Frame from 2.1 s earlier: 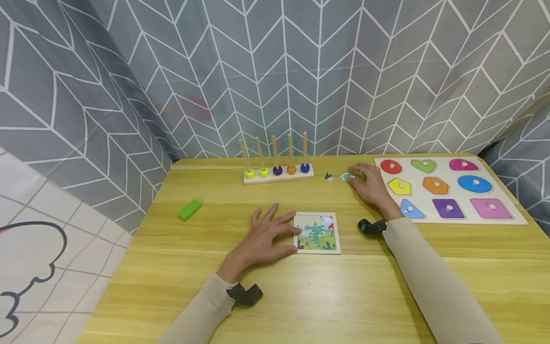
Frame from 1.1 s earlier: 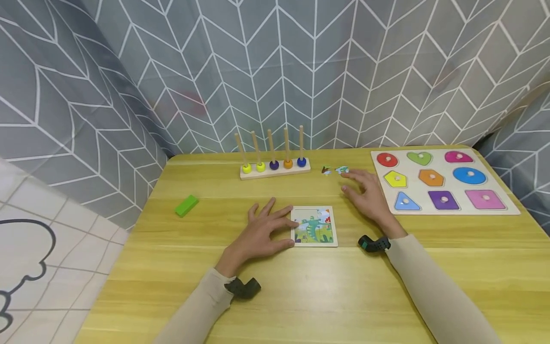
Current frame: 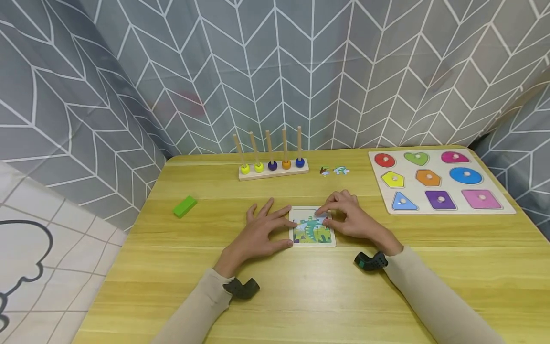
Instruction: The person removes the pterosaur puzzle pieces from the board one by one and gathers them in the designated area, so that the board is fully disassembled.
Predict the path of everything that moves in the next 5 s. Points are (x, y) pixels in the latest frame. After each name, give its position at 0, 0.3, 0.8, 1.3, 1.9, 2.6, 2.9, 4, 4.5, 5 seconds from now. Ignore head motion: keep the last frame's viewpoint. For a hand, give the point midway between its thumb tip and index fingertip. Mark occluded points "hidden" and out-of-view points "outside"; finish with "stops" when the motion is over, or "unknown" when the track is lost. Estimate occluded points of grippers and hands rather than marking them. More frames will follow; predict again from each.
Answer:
pale blue and white sky jigsaw piece: (322, 215) (323, 216) (323, 215) (322, 214) (321, 214) (321, 214) (321, 214) (321, 213) (325, 208) (342, 195)
right hand: (317, 220) (316, 221) (317, 222) (316, 217) (316, 217) (317, 215) (317, 215) (320, 209) (324, 203) (341, 192)

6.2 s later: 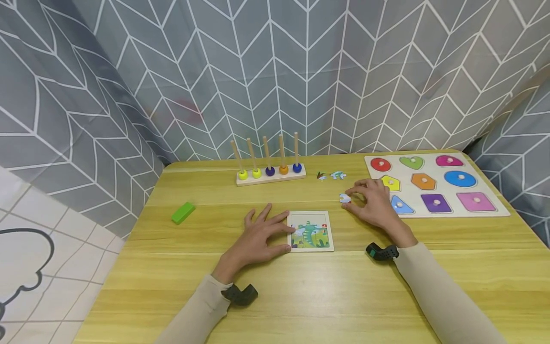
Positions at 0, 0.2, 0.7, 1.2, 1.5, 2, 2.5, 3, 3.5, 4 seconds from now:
pale blue and white sky jigsaw piece: (345, 199) (347, 199) (351, 197) (354, 189) (356, 183) (354, 177) stops
right hand: (343, 200) (345, 200) (351, 198) (353, 190) (354, 183) (353, 178) (354, 175) (355, 173) (357, 171) (352, 178)

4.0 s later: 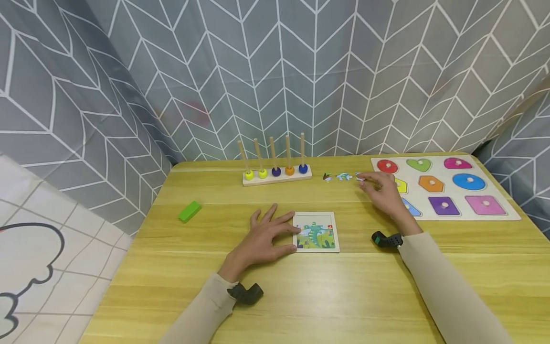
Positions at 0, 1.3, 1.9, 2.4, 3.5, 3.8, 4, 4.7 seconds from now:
right hand: (358, 180) (314, 218) (304, 229) stops

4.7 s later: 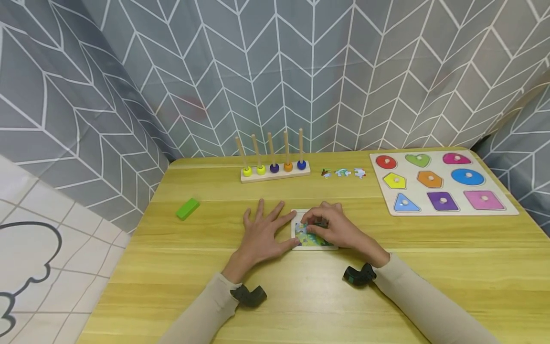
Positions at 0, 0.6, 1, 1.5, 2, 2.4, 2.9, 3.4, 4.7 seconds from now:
light blue jigsaw piece with green marks: (301, 227) (303, 222) (312, 216) (325, 203) (334, 200) (334, 202) (334, 201) (332, 199) (328, 187)
right hand: (302, 227) (305, 221) (314, 211) (328, 200) (336, 196) (337, 197) (336, 202) (334, 199) (328, 186)

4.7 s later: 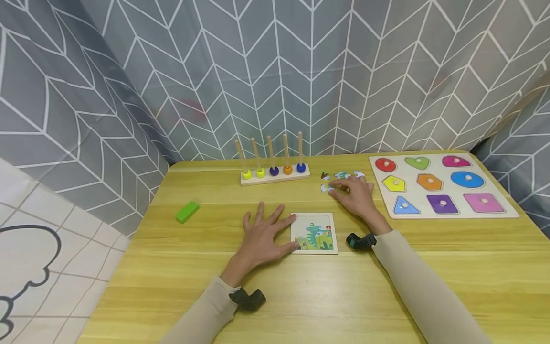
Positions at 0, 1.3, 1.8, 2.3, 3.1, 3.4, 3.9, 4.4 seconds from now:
right hand: (328, 188) (328, 189) (326, 205) (317, 221) (313, 226) stops

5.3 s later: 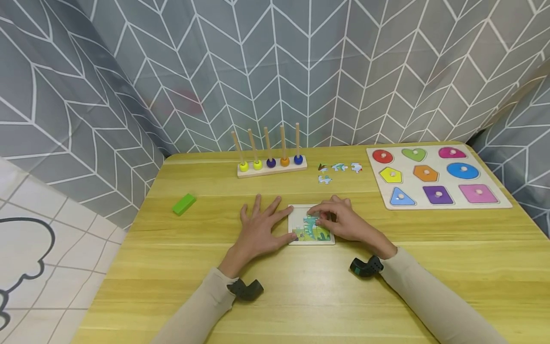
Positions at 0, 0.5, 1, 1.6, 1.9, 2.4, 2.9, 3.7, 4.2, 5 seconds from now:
teal dinosaur body jigsaw piece: (310, 223) (311, 223) (310, 222) (310, 222) (310, 220) (316, 214) (334, 200) (338, 199) (338, 200) (339, 194)
right hand: (310, 219) (310, 219) (310, 218) (309, 217) (310, 215) (317, 206) (334, 193) (338, 193) (338, 202) (340, 195)

